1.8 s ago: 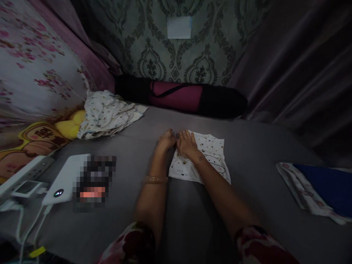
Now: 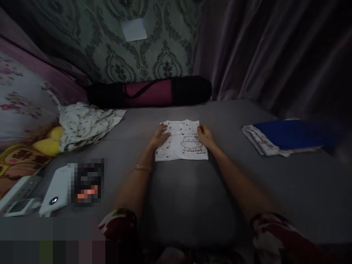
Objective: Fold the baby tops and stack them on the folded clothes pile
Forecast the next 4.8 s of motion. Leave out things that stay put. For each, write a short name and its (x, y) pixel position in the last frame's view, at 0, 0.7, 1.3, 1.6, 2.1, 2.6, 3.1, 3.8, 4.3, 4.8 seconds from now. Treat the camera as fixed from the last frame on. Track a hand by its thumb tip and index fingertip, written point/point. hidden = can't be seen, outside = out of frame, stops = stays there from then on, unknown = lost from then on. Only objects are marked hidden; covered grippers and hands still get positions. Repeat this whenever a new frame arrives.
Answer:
left hand: (169, 134)/(168, 127) (162, 153)/(160, 144) (156, 155)/(162, 147) (156, 157)/(166, 154) (158, 161)/(165, 159) (160, 135)/(163, 134) (162, 130)/(163, 128) (160, 131)/(160, 132) (177, 135)/(178, 131) (179, 138)/(178, 131)
right hand: (198, 129)/(198, 124) (202, 154)/(198, 152) (207, 154)/(198, 150) (206, 154)/(197, 154) (211, 159)/(203, 159) (201, 129)/(199, 128) (198, 127)/(199, 127) (202, 129)/(201, 130) (182, 136)/(180, 129) (180, 140)/(178, 132)

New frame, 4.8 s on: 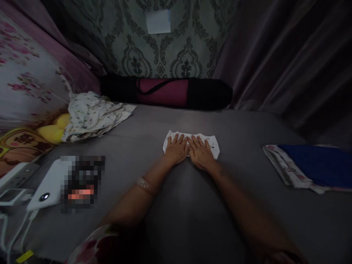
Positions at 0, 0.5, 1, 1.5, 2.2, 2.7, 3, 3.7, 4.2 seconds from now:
left hand: (189, 146)/(188, 138) (186, 142)/(185, 135) (185, 141)/(184, 135) (189, 142)/(188, 136) (185, 141)/(181, 134) (179, 140)/(174, 133) (177, 138)/(174, 134) (161, 130)/(163, 128) (160, 130)/(162, 128)
right hand: (190, 149)/(188, 139) (190, 149)/(188, 138) (188, 149)/(187, 139) (192, 148)/(192, 137) (197, 146)/(200, 137) (203, 144)/(208, 136) (203, 144)/(207, 137) (183, 146)/(184, 138) (175, 145)/(179, 136)

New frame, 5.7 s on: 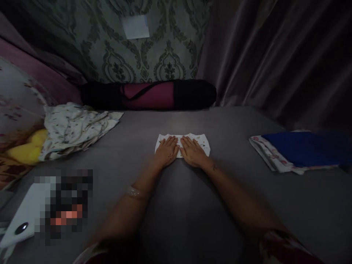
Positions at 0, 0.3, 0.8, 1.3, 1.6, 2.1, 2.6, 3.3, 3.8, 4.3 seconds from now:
white baby top with cartoon print: (181, 146) (181, 146) (181, 146) (184, 146) (184, 146) (184, 146) (183, 144) (185, 149) (185, 156) (185, 156)
left hand: (178, 147)/(178, 140) (177, 144)/(172, 136) (166, 138)/(167, 135) (163, 138)/(163, 135) (161, 137)/(163, 135) (162, 137)/(161, 135) (162, 134)/(162, 134) (162, 153)/(164, 151) (168, 148)/(168, 150) (177, 149)/(179, 146)
right hand: (181, 148)/(181, 139) (190, 144)/(192, 135) (198, 138)/(195, 135) (203, 137)/(202, 135) (203, 136)/(202, 135) (203, 136)/(202, 137) (204, 132)/(202, 129) (213, 154)/(204, 151) (207, 146)/(207, 147) (200, 141)/(201, 142)

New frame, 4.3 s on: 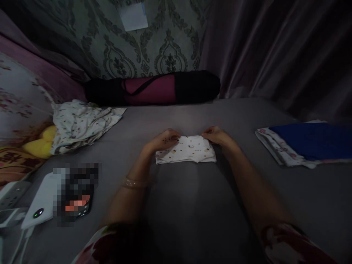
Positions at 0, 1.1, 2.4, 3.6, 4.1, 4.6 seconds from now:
left hand: (178, 142)/(181, 139) (178, 148)/(176, 138) (180, 151)/(176, 140) (173, 146)/(170, 137) (173, 145)/(170, 135) (177, 151)/(173, 141)
right hand: (202, 135)/(203, 135) (180, 150)/(178, 138) (186, 151)/(185, 140) (194, 146)/(197, 137) (234, 120)/(246, 106) (190, 147)/(194, 137)

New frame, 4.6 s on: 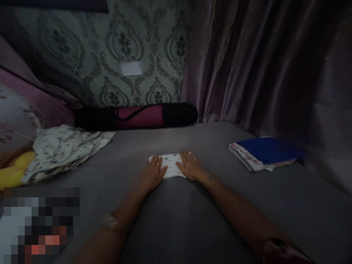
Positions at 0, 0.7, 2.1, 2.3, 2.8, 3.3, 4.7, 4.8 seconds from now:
left hand: (166, 167)/(162, 159) (154, 156)/(154, 152) (138, 152)/(145, 154) (148, 154)/(150, 152) (165, 164)/(166, 154) (165, 164)/(161, 154) (153, 164)/(149, 167) (154, 163)/(148, 167)
right hand: (177, 163)/(181, 154) (230, 133)/(229, 124) (144, 165)/(147, 156) (155, 161)/(157, 151) (168, 164)/(170, 154) (174, 163)/(176, 153) (193, 157)/(196, 164) (190, 157)/(195, 164)

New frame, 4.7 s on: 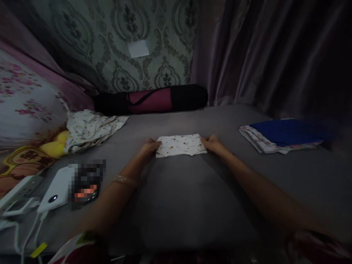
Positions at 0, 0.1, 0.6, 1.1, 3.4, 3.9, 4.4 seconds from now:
white baby top with cartoon print: (181, 145) (181, 145) (183, 144) (270, 124) hidden hidden hidden
white baby top with small leafy print: (92, 129) (92, 129) (92, 129) (92, 129) (92, 129) (92, 129) (99, 125)
left hand: (163, 144)/(159, 145) (164, 143)/(159, 145) (169, 138)/(167, 138) (244, 120)/(241, 119) (151, 145)/(151, 147) (98, 142)/(102, 142) (90, 136)/(88, 136)
right hand: (201, 139)/(204, 145) (198, 139)/(203, 145) (203, 141)/(202, 141) (301, 123)/(294, 114) unknown

